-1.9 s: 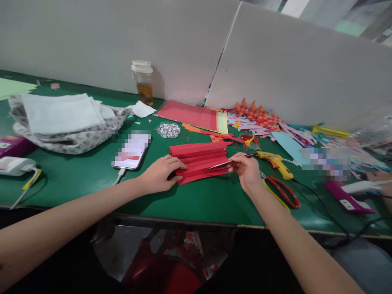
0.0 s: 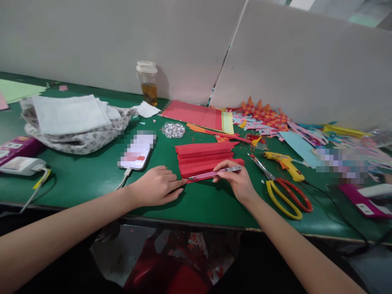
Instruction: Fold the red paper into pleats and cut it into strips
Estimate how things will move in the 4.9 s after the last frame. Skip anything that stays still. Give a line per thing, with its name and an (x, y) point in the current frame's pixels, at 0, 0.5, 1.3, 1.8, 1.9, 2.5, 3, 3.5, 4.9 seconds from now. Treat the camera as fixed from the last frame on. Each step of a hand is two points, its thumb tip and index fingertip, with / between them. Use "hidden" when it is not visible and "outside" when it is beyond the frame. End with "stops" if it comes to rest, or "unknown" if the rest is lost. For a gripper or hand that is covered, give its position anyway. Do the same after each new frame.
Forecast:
slim metal craft knife: (215, 173) (215, 176) (217, 178) (217, 182) (218, 183) (220, 182) (219, 184) (218, 183) (246, 161)
left hand: (182, 191)/(186, 183) (181, 191)/(185, 183) (181, 191)/(185, 184) (181, 191)/(185, 183) (181, 191)/(185, 184) (181, 191)/(185, 184) (181, 191)/(186, 184) (181, 192)/(185, 186) (180, 171)/(170, 181)
right hand: (219, 172)/(216, 171) (220, 177)/(217, 176) (218, 179)/(216, 179) (219, 185)/(214, 186) (220, 185)/(214, 187) (219, 185)/(215, 186) (219, 186)/(214, 188) (218, 185)/(213, 187) (251, 159)/(249, 159)

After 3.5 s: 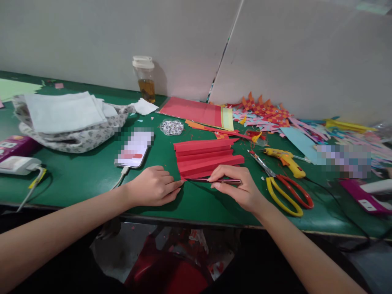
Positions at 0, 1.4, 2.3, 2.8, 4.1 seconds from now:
slim metal craft knife: (216, 180) (245, 157) (242, 167) (217, 168) (219, 164)
left hand: (178, 190)/(183, 183) (177, 168)/(167, 179) (178, 188)/(183, 179) stops
right hand: (216, 183)/(211, 184) (251, 156)/(248, 155) (243, 163)/(244, 168) (218, 163)/(219, 168) (223, 159)/(225, 166)

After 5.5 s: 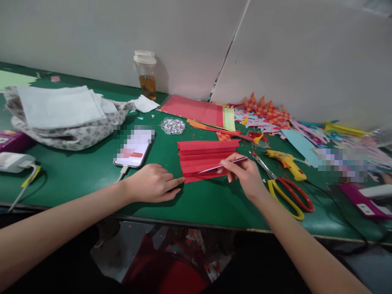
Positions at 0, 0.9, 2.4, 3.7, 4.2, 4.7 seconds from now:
slim metal craft knife: (223, 166) (229, 163) (213, 168) (222, 167) (219, 168) (215, 169)
right hand: (223, 160)/(225, 167) (230, 158)/(233, 163) (215, 164)/(217, 170) (224, 162)/(226, 167) (221, 163)/(223, 169) (217, 164)/(220, 170)

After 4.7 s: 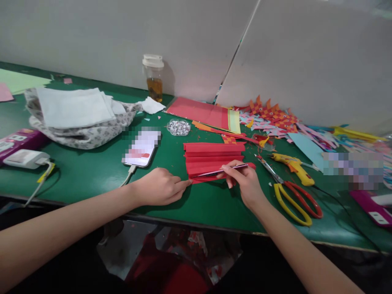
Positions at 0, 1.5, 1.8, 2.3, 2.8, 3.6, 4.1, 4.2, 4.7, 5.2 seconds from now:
slim metal craft knife: (222, 171) (224, 170) (230, 168) (222, 171) (225, 170) (220, 170) (221, 171) (219, 171) (223, 169) (226, 169)
right hand: (223, 166)/(226, 172) (226, 164)/(228, 171) (233, 161)/(236, 169) (224, 166)/(225, 172) (227, 164)/(228, 171) (222, 166)/(223, 172) (222, 166)/(223, 172) (220, 168)/(221, 173) (224, 165)/(225, 171) (226, 164)/(228, 170)

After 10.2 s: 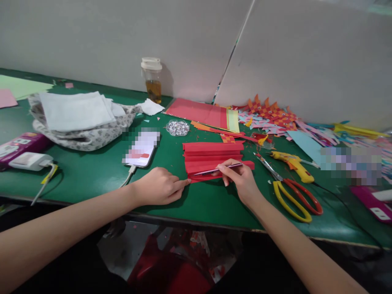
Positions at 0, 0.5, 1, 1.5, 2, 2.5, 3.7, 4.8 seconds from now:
pleated red paper: (213, 162) (213, 162) (213, 162) (213, 157) (212, 157) (213, 157) (220, 144) (190, 132)
slim metal craft knife: (219, 169) (223, 167) (224, 167) (221, 167) (220, 169) (231, 164) (259, 151) (260, 149)
left hand: (183, 188)/(189, 182) (182, 188)/(188, 182) (182, 189)/(189, 182) (182, 189)/(189, 182) (182, 190)/(189, 182) (182, 187)/(191, 178) (191, 160)/(194, 149) (197, 159)/(206, 152)
right hand: (220, 165)/(221, 170) (223, 163)/(224, 169) (226, 162)/(227, 167) (222, 164)/(222, 170) (220, 165)/(221, 171) (235, 158)/(236, 163) (262, 146)/(262, 153) (259, 144)/(250, 145)

